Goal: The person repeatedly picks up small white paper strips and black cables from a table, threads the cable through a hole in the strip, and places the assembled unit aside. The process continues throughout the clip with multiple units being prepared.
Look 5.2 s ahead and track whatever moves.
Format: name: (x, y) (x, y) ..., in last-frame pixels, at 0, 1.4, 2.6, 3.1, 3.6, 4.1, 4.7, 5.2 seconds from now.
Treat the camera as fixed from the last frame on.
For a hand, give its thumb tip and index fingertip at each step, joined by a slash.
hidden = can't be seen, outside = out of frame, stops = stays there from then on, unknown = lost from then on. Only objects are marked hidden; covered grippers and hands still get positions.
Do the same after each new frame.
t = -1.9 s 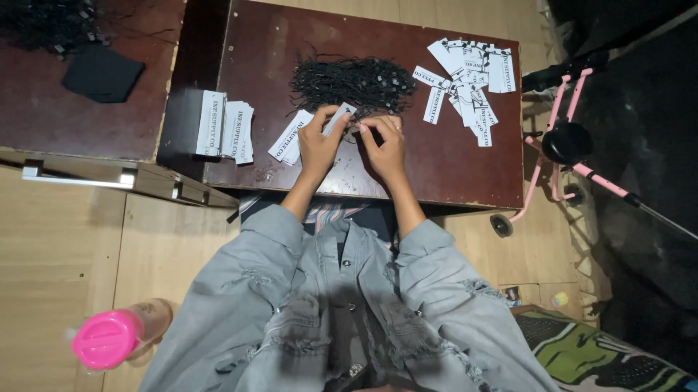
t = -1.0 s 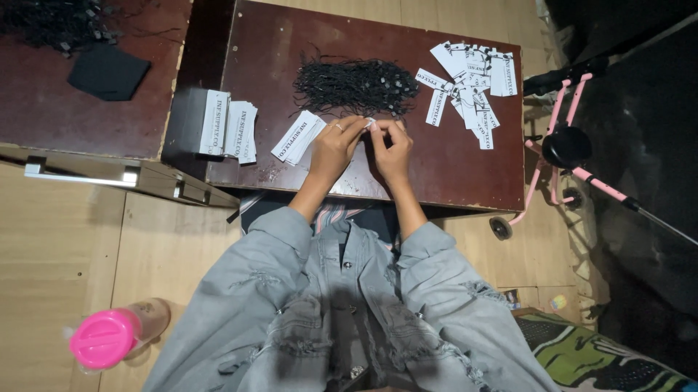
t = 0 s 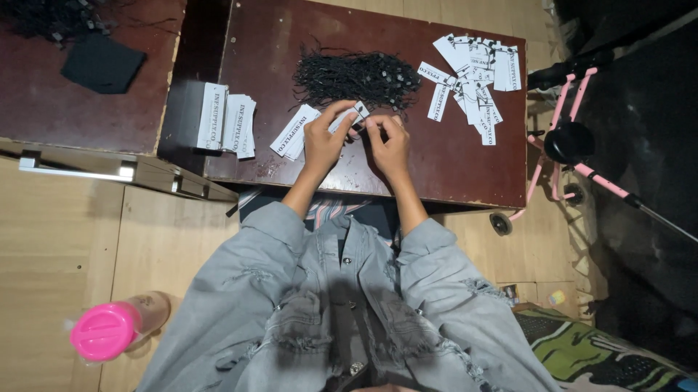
white printed paper tag: (347, 118) (359, 128) (350, 129) stops
left hand: (357, 116)/(359, 103) (365, 126)/(370, 122) (355, 114)/(351, 107) (355, 117)/(357, 107) (358, 124)/(365, 113) stops
right hand: (368, 119)/(366, 124) (379, 112)/(379, 117) (376, 116)/(376, 113) (362, 123)/(361, 122) (366, 122)/(363, 117) (368, 120)/(365, 117) (371, 121)/(371, 118) (370, 118)/(374, 117)

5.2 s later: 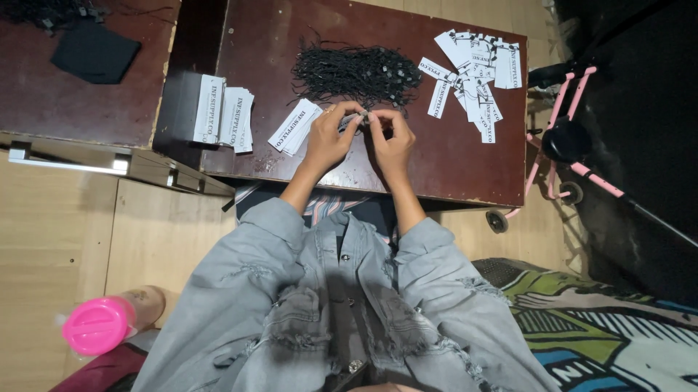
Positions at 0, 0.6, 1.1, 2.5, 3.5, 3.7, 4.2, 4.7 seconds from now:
white printed paper tag: (351, 122) (353, 121) (349, 120) (355, 137) (351, 136) (347, 130) (350, 121) (351, 116)
thin black tag cord: (364, 118) (366, 118) (360, 117) (364, 117) (357, 116) (354, 111) (349, 104) (347, 97)
left hand: (359, 118)/(362, 112) (361, 117)/(368, 112) (358, 112)/(363, 108) (358, 114)/(364, 107) (357, 113)/(355, 106) (352, 109)/(349, 98) (349, 110)/(341, 90) (347, 108)/(337, 89)
right hand: (370, 114)/(374, 114) (372, 117)/(375, 117) (363, 119)/(368, 120) (366, 120)/(370, 118) (355, 124)/(361, 121) (357, 124)/(365, 119) (352, 129)/(356, 130) (352, 127)/(357, 129)

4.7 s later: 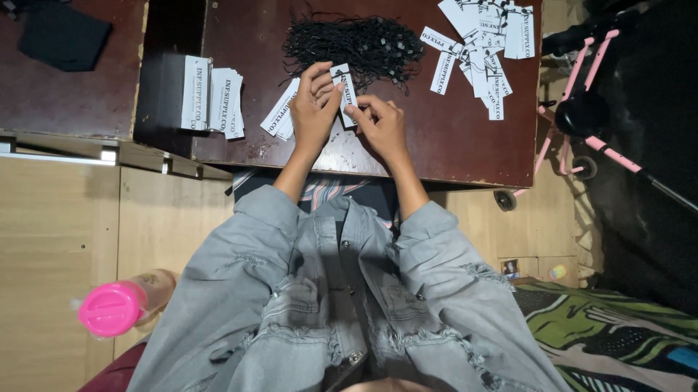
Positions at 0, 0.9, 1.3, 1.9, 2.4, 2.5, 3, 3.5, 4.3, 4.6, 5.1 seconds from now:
white printed paper tag: (346, 96) (429, 66) (440, 61) (445, 52) (449, 59) stops
thin black tag cord: (341, 75) (436, 49) (439, 42) hidden hidden hidden hidden hidden hidden hidden hidden
white printed paper tag: (281, 107) (281, 107) (281, 107) (281, 107) (281, 107) (281, 107) (303, 94) (308, 95) (349, 93) stops
thin black tag cord: hidden hidden hidden hidden hidden hidden hidden (344, 86) (366, 90) (363, 95) (364, 96)
left hand: (341, 87)/(330, 66) (327, 80)/(327, 67) (326, 79)/(326, 67) (326, 80)/(327, 67) (321, 77)/(324, 65) (324, 79)/(325, 65) (309, 91)/(286, 75) (311, 83)/(299, 75) (361, 82)/(366, 75) (366, 88)/(361, 84) (364, 87)/(361, 84)
right hand: (348, 108)/(353, 110) (432, 87)/(432, 82) (433, 95)/(442, 91) (434, 84)/(443, 51) (341, 105)/(351, 102) (343, 106)/(351, 106) (350, 95)/(354, 72) (356, 90)/(356, 87) (376, 84)/(376, 79) (372, 85)/(372, 81) (369, 87)/(369, 82)

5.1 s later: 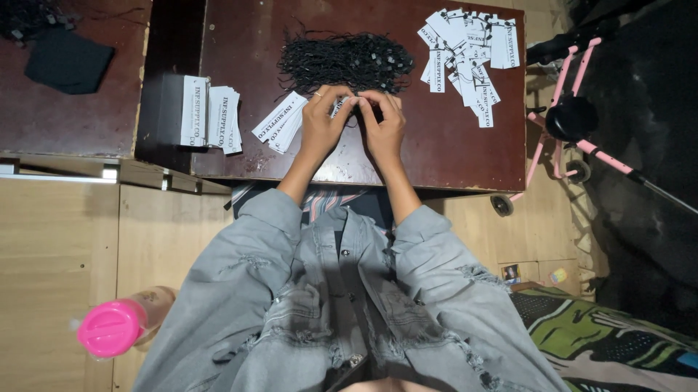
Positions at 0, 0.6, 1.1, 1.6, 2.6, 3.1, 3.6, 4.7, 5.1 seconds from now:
white printed paper tag: (338, 108) (338, 110) (324, 106) (318, 105) (336, 106) (351, 115) (346, 121) stops
thin black tag cord: (356, 108) (356, 107) (351, 103) (354, 102) (368, 95) (360, 100) stops
left hand: (356, 99)/(352, 96) (357, 101)/(358, 99) (339, 90)/(340, 91) (331, 87)/(333, 89) (346, 94)/(349, 85) (350, 100)/(338, 76) (343, 102)/(355, 86) (352, 102)/(359, 90) (353, 105)/(358, 85)
right hand: (360, 100)/(360, 94) (362, 99)/(360, 92) (366, 96)/(365, 92) (378, 95)/(379, 92) (397, 97)/(404, 104) (370, 101)/(367, 95) (364, 99)/(364, 95) (359, 103)/(364, 103) (362, 101)/(374, 99)

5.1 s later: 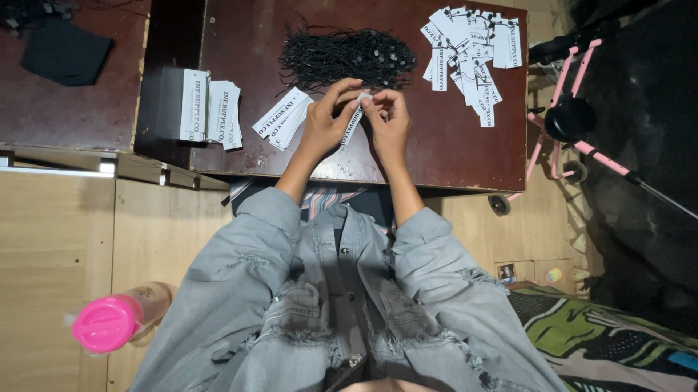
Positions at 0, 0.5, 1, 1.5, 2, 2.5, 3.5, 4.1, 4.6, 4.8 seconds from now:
white printed paper tag: (354, 119) (356, 119) (355, 113) (343, 97) (348, 101) (349, 102) hidden (357, 109) (351, 97) (344, 96)
thin black tag cord: (368, 99) (367, 97) (373, 95) (357, 103) (358, 111) (360, 110) (362, 108) (365, 105) (358, 104) (355, 101)
left hand: (357, 102)/(362, 81) (358, 103)/(351, 75) (357, 100)/(357, 97) (341, 89)/(344, 82) (354, 97)/(356, 90) (357, 98)/(357, 89) (354, 105)/(364, 100) (356, 101)/(363, 99) (350, 94)/(355, 87) (348, 93)/(348, 81)
right hand: (365, 99)/(377, 96) (365, 97)/(367, 92) (394, 91)/(395, 89) (396, 91)/(396, 82) (382, 99)/(375, 88) (366, 103)/(367, 92) (369, 102)/(368, 103) (378, 96)/(377, 98) (366, 101)/(365, 102) (360, 104)/(360, 105)

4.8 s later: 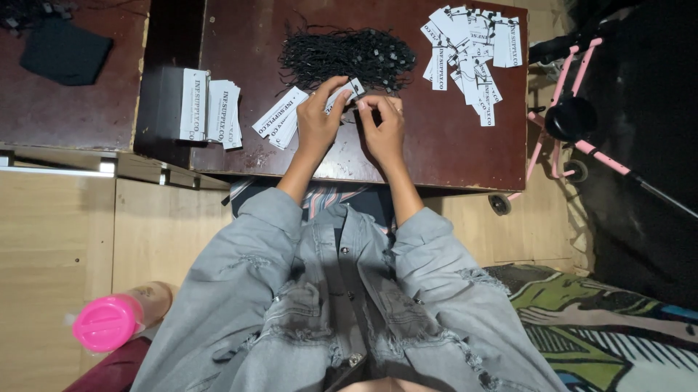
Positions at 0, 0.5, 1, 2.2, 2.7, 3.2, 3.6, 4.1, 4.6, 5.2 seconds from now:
white printed paper tag: (344, 96) hidden hidden (347, 106) (351, 108) (350, 104) (351, 105) (351, 110) (354, 112) (355, 114)
thin black tag cord: (356, 100) (365, 103) (369, 106) (359, 98) (363, 97) (358, 97) (359, 102) (359, 101) (365, 102) (367, 105)
left hand: (348, 92)/(348, 80) (356, 104)/(366, 99) (363, 107)/(369, 103) (354, 96)/(356, 90) (361, 102)/(361, 93) (350, 95)/(351, 93) (352, 100)/(353, 97) (358, 106)/(360, 102) (362, 109)/(364, 100) (366, 113)/(365, 101)
right hand: (360, 103)/(360, 104) (372, 99)/(371, 102) (379, 97)/(376, 102) (361, 104)/(362, 102) (366, 102)/(366, 100) (362, 106)/(363, 104) (366, 106)/(362, 101) (365, 105)/(360, 101) (372, 104)/(374, 102) (372, 101)/(375, 99)

